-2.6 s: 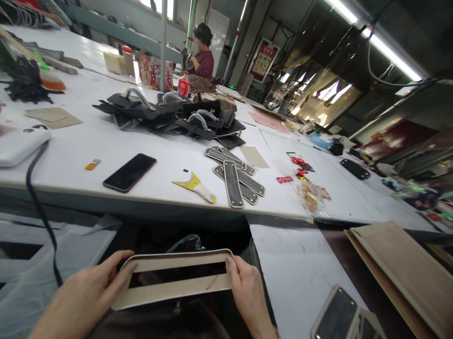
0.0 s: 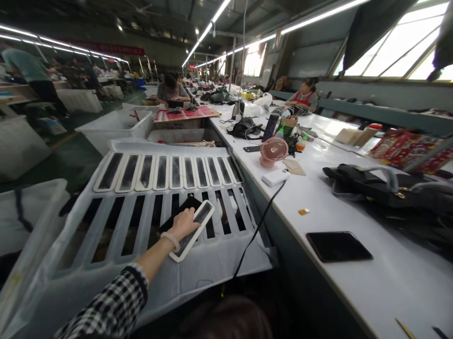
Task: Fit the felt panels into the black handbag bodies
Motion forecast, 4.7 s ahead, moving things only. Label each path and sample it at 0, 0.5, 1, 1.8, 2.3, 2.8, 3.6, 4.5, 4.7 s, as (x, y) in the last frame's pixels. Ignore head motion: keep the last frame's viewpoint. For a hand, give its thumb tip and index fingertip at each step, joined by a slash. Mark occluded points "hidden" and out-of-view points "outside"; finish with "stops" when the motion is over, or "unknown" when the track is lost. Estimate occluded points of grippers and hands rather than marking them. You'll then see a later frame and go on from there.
white-edged dark felt panel: (193, 230) (210, 217) outside hidden hidden hidden hidden hidden hidden
left hand: (201, 221)/(196, 215) (206, 210)/(205, 210) unknown

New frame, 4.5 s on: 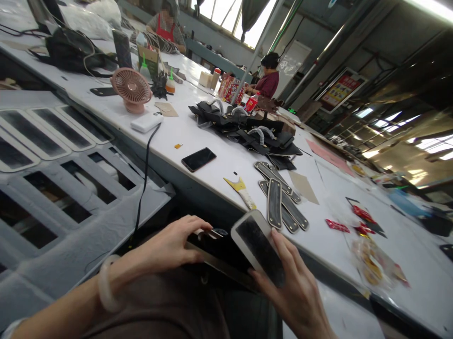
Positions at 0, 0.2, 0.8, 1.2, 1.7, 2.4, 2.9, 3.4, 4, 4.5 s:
black handbag body with beige rim: (221, 258) (209, 254) (207, 260) (205, 264) (203, 268) (202, 269) (199, 268) (199, 274) (216, 268) (218, 271)
white-edged dark felt panel: (268, 259) (250, 250) (215, 254) (217, 255) (215, 251) (216, 251) (214, 251) (217, 256) (222, 257) (223, 257)
left hand: (201, 259)/(214, 234) (186, 238)/(191, 216) unknown
right hand: (261, 264)/(275, 232) (243, 261)/(257, 228) (220, 272)/(212, 233) (213, 264)/(208, 237) (221, 258)/(212, 239) (206, 285)/(197, 256) (201, 281)/(194, 251) (191, 296)/(191, 252) (183, 293)/(191, 250) (183, 294)/(193, 251)

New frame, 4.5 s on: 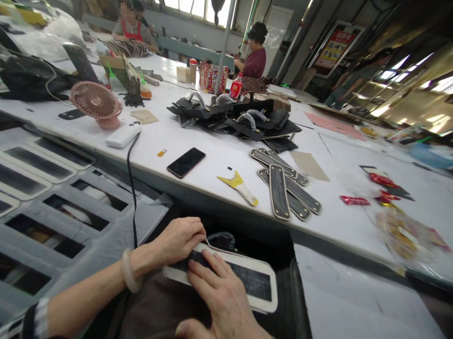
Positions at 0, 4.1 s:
black handbag body with beige rim: (216, 292) (218, 283)
left hand: (204, 233)/(203, 243) (265, 309)/(268, 288)

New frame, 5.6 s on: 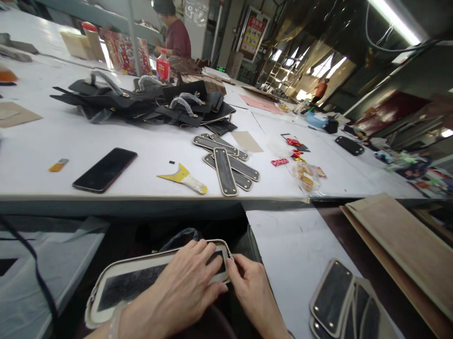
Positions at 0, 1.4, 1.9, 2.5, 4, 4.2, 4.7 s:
black handbag body with beige rim: (159, 297) (158, 298) (158, 296) (164, 293) (174, 295) (149, 321) (161, 296)
white-edged dark felt panel: (160, 281) (161, 282) (161, 279) (166, 275) (175, 273) (143, 300) (155, 284)
left hand: (224, 283)/(221, 272) (222, 248)/(228, 255) (220, 245)/(231, 254) (228, 242)/(227, 248) (135, 222)/(151, 215) (81, 282)/(112, 269) (93, 290)/(121, 281)
right hand: (228, 256)/(227, 272) (226, 262)/(220, 266) (227, 264)/(225, 253) (232, 247)/(225, 246) (218, 251)/(219, 232) (156, 286)/(142, 283) (106, 302)/(88, 316)

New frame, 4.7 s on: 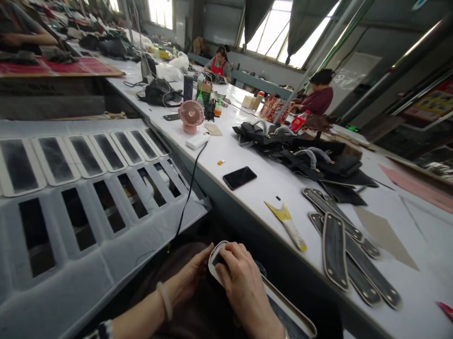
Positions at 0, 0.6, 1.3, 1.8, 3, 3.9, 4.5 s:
black handbag body with beige rim: (251, 303) (251, 306) (252, 305) (250, 307) (252, 317) (255, 302) (255, 302)
white-edged dark felt panel: (258, 289) (255, 293) (255, 292) (254, 292) (258, 302) (258, 290) (259, 291)
left hand: (214, 246)/(222, 256) (211, 248)/(218, 245) (213, 247)/(220, 247) (212, 248)/(218, 249) (215, 244)/(219, 247) (214, 246)/(226, 254) (216, 241)/(226, 246)
right hand: (225, 264)/(216, 261) (224, 263)/(212, 255) (226, 266)/(217, 248) (226, 265)/(214, 255) (225, 264)/(216, 259) (222, 266)/(216, 252) (227, 263)/(226, 241)

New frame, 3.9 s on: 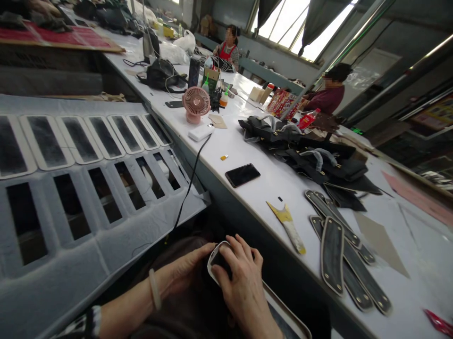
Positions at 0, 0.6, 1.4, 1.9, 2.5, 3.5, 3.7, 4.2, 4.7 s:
black handbag body with beige rim: (253, 307) (254, 308) (250, 304) (247, 306) (246, 312) (250, 316) (252, 317) (263, 314) (253, 317)
white-edged dark felt panel: (258, 296) (259, 297) (257, 293) (252, 294) (252, 299) (260, 304) (261, 305) (272, 303) (258, 302)
left hand: (213, 246)/(225, 254) (216, 241)/(225, 246) (215, 244)/(220, 245) (216, 244)/(223, 245) (218, 243)/(223, 244) (219, 248)/(227, 246) (219, 248)/(225, 242) (225, 247)/(227, 239) (221, 256)/(227, 244)
right hand: (221, 267)/(216, 253) (227, 265)/(227, 243) (223, 264)/(217, 256) (229, 246)/(222, 247) (231, 250)/(222, 240) (222, 271)/(213, 257) (224, 272)/(214, 261) (238, 261)/(226, 255) (219, 246)/(217, 249)

